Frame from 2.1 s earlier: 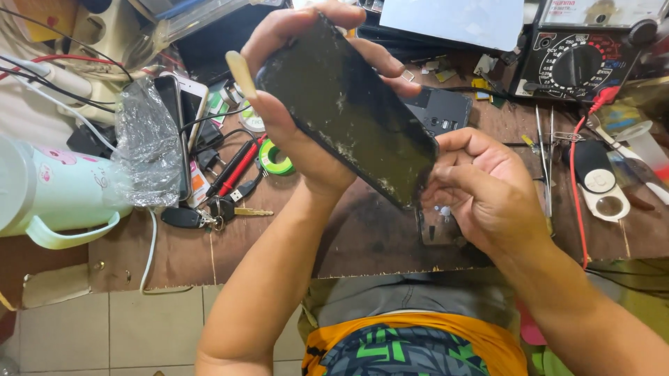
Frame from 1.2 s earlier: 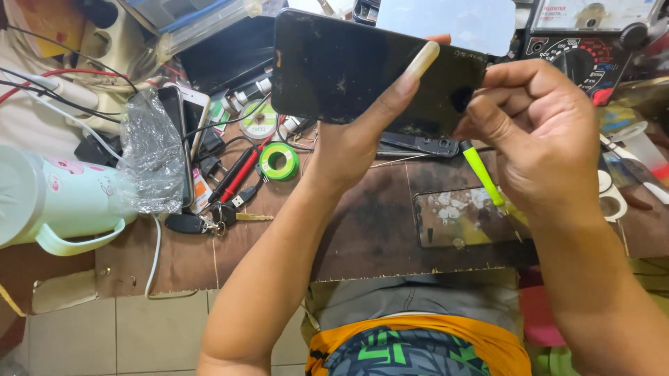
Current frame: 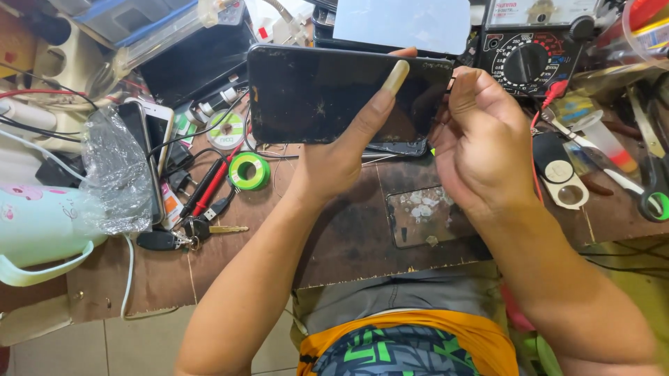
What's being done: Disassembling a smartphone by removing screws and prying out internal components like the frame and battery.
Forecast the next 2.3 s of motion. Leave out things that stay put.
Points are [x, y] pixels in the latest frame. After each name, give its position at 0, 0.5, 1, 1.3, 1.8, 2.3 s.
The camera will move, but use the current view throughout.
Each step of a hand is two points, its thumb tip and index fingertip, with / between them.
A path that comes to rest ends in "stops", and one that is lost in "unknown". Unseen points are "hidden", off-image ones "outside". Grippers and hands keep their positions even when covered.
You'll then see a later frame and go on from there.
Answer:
black smartphone with cracked screen: [349, 96] [341, 94] [351, 93] [342, 88] [283, 63] [278, 60]
small SIM card tray: [452, 84] [449, 75] [459, 88] [454, 97] [394, 170] [360, 177]
left hand: [390, 87]/[409, 56] [386, 91]/[395, 52] [388, 100]/[407, 66] [372, 93]/[380, 77] [314, 86]/[310, 45] [307, 92]/[297, 39]
right hand: [464, 72]/[442, 77] [456, 77]/[464, 74] [463, 90]/[465, 101] [469, 99]/[472, 107] [396, 160]/[404, 157] [358, 170]/[365, 163]

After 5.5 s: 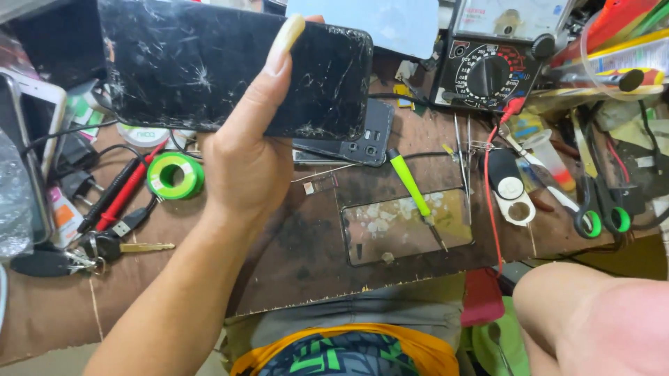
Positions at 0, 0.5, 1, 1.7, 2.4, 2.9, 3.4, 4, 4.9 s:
black smartphone with cracked screen: [236, 69] [253, 77] [276, 91] [289, 94] [307, 106] [331, 85] [317, 78] [310, 133] [310, 133]
left hand: [268, 122]/[283, 64] [287, 118]/[289, 61] [312, 96]/[318, 70] [339, 100]/[351, 70] [337, 94]/[337, 38] [377, 152]/outside [368, 154]/[339, 26] [359, 166]/[352, 74] [354, 147]/[349, 73]

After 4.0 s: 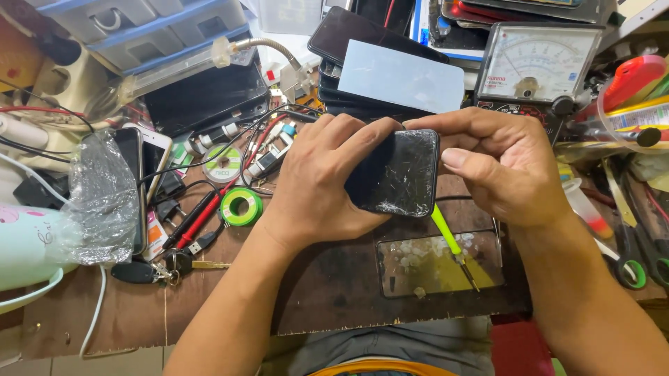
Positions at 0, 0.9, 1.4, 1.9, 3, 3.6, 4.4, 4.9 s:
left hand: [399, 197]/[395, 125] [396, 181]/[393, 125] [396, 178]/[393, 126] [390, 182]/[390, 126] [393, 182]/[390, 126] [387, 191]/[390, 134] [392, 200]/[394, 129] [395, 192]/[391, 125]
right hand: [446, 157]/[414, 125] [439, 158]/[415, 129] [436, 160]/[413, 131] [433, 164]/[413, 137] [433, 165]/[412, 138] [432, 155]/[414, 140] [439, 163]/[404, 129] [435, 165]/[403, 130]

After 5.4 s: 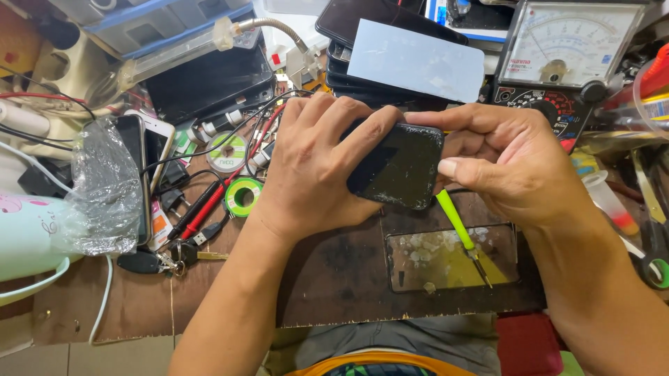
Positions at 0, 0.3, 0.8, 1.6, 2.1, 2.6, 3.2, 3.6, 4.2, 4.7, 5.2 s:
black smartphone with cracked screen: [363, 158] [364, 162] [363, 161] [365, 156] [290, 107] [345, 144] [365, 155] [367, 156] [367, 156] [362, 154] [358, 150]
left hand: [397, 174]/[394, 112] [400, 179]/[399, 117] [387, 172]/[395, 116] [396, 169]/[393, 111] [327, 101]/[345, 62] [252, 112]/[384, 76] [288, 108]/[402, 88] [290, 108]/[405, 91] [291, 109]/[405, 90] [287, 110]/[396, 87] [277, 112]/[381, 83]
right hand: [439, 165]/[412, 121] [442, 162]/[414, 126] [440, 164]/[416, 127] [440, 161]/[416, 118] [521, 112]/[487, 71] [412, 171]/[411, 145] [426, 175]/[417, 166] [428, 178]/[418, 171] [425, 179]/[416, 172] [427, 173]/[418, 166] [434, 170]/[424, 160]

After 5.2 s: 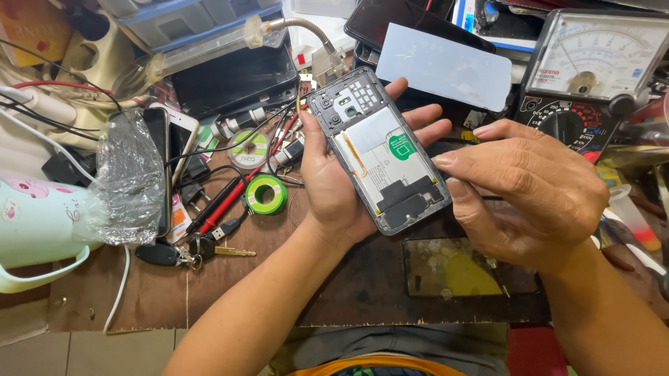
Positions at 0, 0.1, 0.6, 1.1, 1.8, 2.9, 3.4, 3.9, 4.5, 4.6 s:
black smartphone with cracked screen: [378, 150] [376, 149] [376, 149] [371, 147] [326, 147] [350, 141] [358, 131] [361, 120] [366, 121] [368, 122]
left hand: [300, 110]/[404, 85] [297, 109]/[400, 83] [296, 108]/[399, 83] [291, 109]/[396, 82] [240, 153]/[318, 86] [261, 138]/[339, 88] [381, 125]/[342, 100] [390, 122]/[338, 108] [396, 117]/[340, 106] [396, 117]/[339, 107]
right hand: [459, 173]/[449, 163] [458, 173]/[449, 163] [457, 177]/[449, 166] [451, 179]/[446, 172] [418, 177]/[419, 145] [394, 211]/[394, 166] [414, 190]/[411, 161] [427, 179]/[424, 153] [432, 191]/[417, 157] [432, 189]/[418, 157]

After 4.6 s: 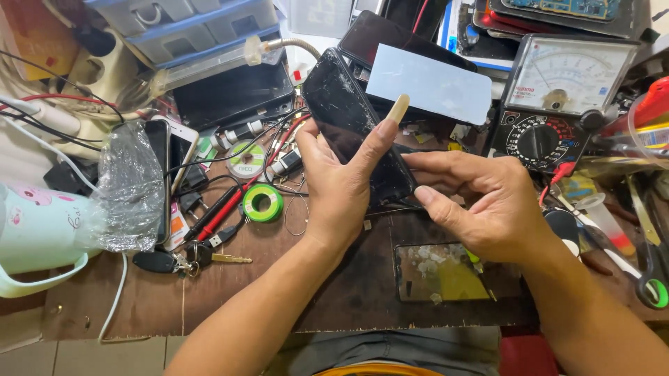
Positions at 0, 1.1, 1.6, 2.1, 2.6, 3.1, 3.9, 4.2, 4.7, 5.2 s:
black smartphone with cracked screen: [359, 129] [371, 139] [372, 135] [372, 131] [376, 132] [373, 135] [378, 140] [377, 142] [362, 136] [352, 137]
left hand: [384, 125]/[333, 116] [395, 130]/[360, 128] [390, 132]/[353, 112] [401, 138]/[347, 99] [405, 142]/[345, 95] [402, 144]/[345, 93] [405, 150]/[346, 93] [381, 123]/[375, 99] [350, 115]/[377, 107] [333, 115]/[372, 106]
right hand: [419, 192]/[405, 162] [420, 189]/[404, 172] [415, 199]/[407, 179] [415, 205]/[407, 185] [414, 209]/[409, 190] [412, 207]/[410, 197] [414, 204]/[414, 203] [412, 201]/[409, 197] [411, 210]/[400, 194] [389, 232]/[387, 203]

